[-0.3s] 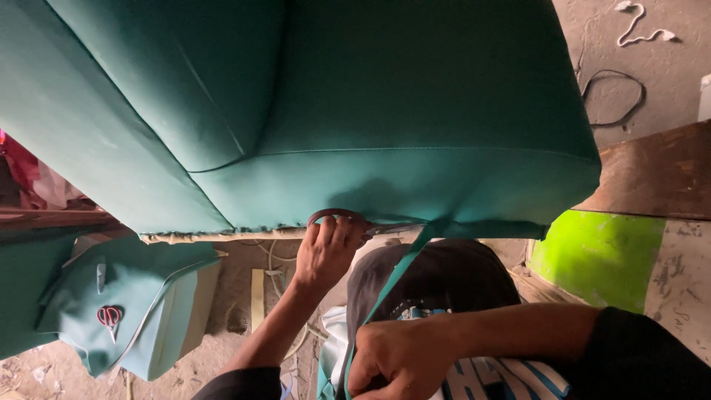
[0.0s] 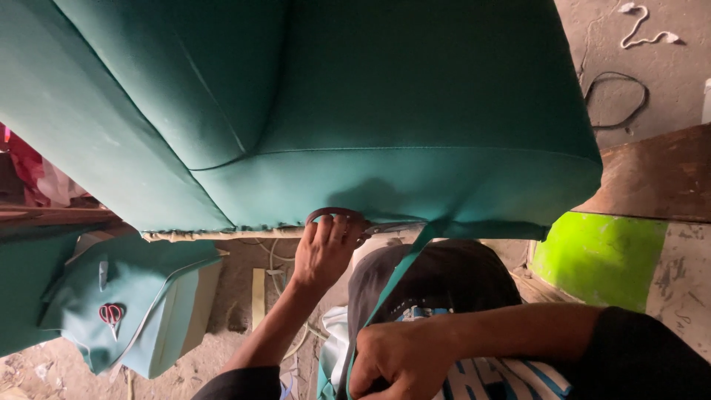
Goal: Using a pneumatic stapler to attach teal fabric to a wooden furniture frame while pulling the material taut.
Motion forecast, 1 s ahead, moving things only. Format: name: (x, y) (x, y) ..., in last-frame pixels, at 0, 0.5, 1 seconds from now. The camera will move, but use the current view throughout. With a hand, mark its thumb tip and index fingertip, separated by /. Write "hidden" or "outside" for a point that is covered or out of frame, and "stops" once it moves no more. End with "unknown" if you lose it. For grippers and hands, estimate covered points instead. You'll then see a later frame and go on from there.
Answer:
large scissors with dark red handles: (364, 226) (377, 225) (399, 227)
teal fabric strip: (391, 282) (393, 288) (393, 304)
left hand: (356, 225)/(354, 225) (367, 224)/(365, 228) (385, 225)/(385, 227)
right hand: outside/(394, 386) outside outside/(383, 396)

